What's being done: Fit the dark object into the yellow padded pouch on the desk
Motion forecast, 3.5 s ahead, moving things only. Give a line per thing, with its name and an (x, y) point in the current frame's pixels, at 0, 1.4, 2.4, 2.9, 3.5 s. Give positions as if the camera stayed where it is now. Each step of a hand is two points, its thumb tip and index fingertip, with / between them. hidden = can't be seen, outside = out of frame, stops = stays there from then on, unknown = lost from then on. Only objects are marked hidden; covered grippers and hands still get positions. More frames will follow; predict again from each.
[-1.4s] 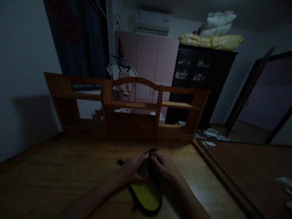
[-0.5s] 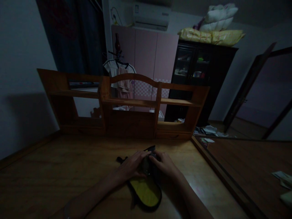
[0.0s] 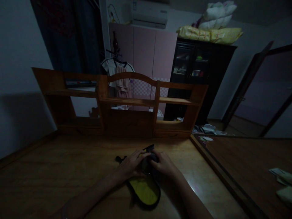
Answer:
yellow cloth pouch with black trim: (144, 184) (135, 184) (135, 184) (135, 181) (134, 182)
left hand: (146, 177)/(150, 154) (143, 169)/(147, 151) (142, 168)/(148, 151) (142, 170)/(148, 151) (143, 171)/(148, 152)
right hand: (152, 161)/(150, 155) (146, 159)/(144, 149) (146, 161)/(144, 153) (148, 162)/(145, 150) (150, 161)/(147, 150)

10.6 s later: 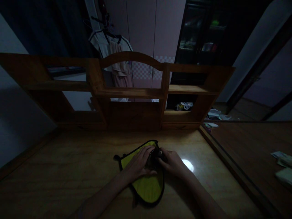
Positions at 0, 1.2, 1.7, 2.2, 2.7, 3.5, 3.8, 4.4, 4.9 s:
left hand: (157, 175)/(155, 149) (157, 172)/(158, 149) (158, 175)/(156, 152) (156, 174)/(156, 152) (155, 175)/(158, 153) (155, 177)/(155, 153) (156, 176)/(155, 150) (157, 178)/(155, 151) (157, 181)/(156, 152)

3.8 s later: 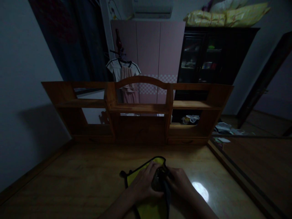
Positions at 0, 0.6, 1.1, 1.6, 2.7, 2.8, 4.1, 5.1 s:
yellow cloth pouch with black trim: (148, 199) (148, 198) (148, 197) (147, 197) (148, 190) (147, 188) (148, 189) (149, 191)
left hand: (163, 197)/(161, 166) (165, 200)/(161, 168) (165, 204)/(162, 169) (161, 197)/(161, 167) (164, 194)/(168, 170) (164, 194)/(169, 171) (164, 194)/(168, 170) (163, 191)/(166, 172)
right hand: (167, 177)/(164, 175) (169, 178)/(165, 177) (167, 178)/(165, 177) (167, 175)/(163, 172) (168, 180)/(162, 166) (168, 178)/(162, 166) (168, 177)/(162, 169) (167, 174)/(164, 172)

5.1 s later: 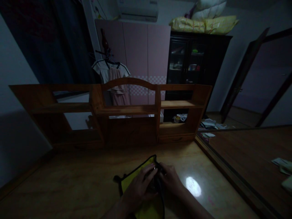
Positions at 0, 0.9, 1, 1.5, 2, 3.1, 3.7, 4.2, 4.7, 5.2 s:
yellow cloth pouch with black trim: (141, 192) (139, 188) (139, 188) (140, 188) hidden (137, 188) (134, 183) (135, 184) (135, 187) (134, 186)
dark glossy round object: (153, 181) (154, 178) (154, 178) (154, 175) (154, 176) (153, 175) (153, 175) (154, 176) (151, 173) (152, 177)
left hand: (154, 189)/(156, 171) (147, 188)/(159, 172) (148, 189)/(158, 171) (148, 182)/(155, 168) (149, 183)/(161, 178) (155, 190)/(163, 178) (155, 190)/(162, 175) (155, 190)/(164, 180) (152, 185)/(159, 177) (151, 186)/(160, 183)
right hand: (158, 172)/(155, 170) (157, 174)/(153, 164) (157, 172)/(153, 166) (156, 171)/(153, 162) unknown

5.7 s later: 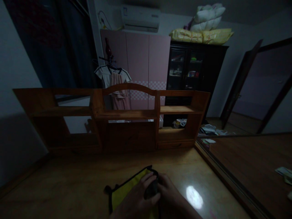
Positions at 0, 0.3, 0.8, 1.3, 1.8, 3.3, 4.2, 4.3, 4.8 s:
dark glossy round object: (151, 187) (151, 186) (151, 185) (152, 185) (152, 184) (148, 186) (147, 182) stops
left hand: (155, 197)/(155, 177) (152, 195)/(159, 187) (152, 197)/(162, 192) (148, 197)/(160, 189) (148, 197)/(158, 186) (149, 193)/(152, 182) (148, 190)/(149, 177) (148, 191)/(150, 178) (148, 193)/(153, 183)
right hand: (154, 183)/(152, 176) (154, 182)/(151, 174) (153, 185)/(151, 171) (155, 184)/(152, 176) (155, 180)/(151, 181) (152, 180)/(150, 173) (154, 176)/(151, 169) (154, 176)/(151, 169) (153, 180)/(150, 172)

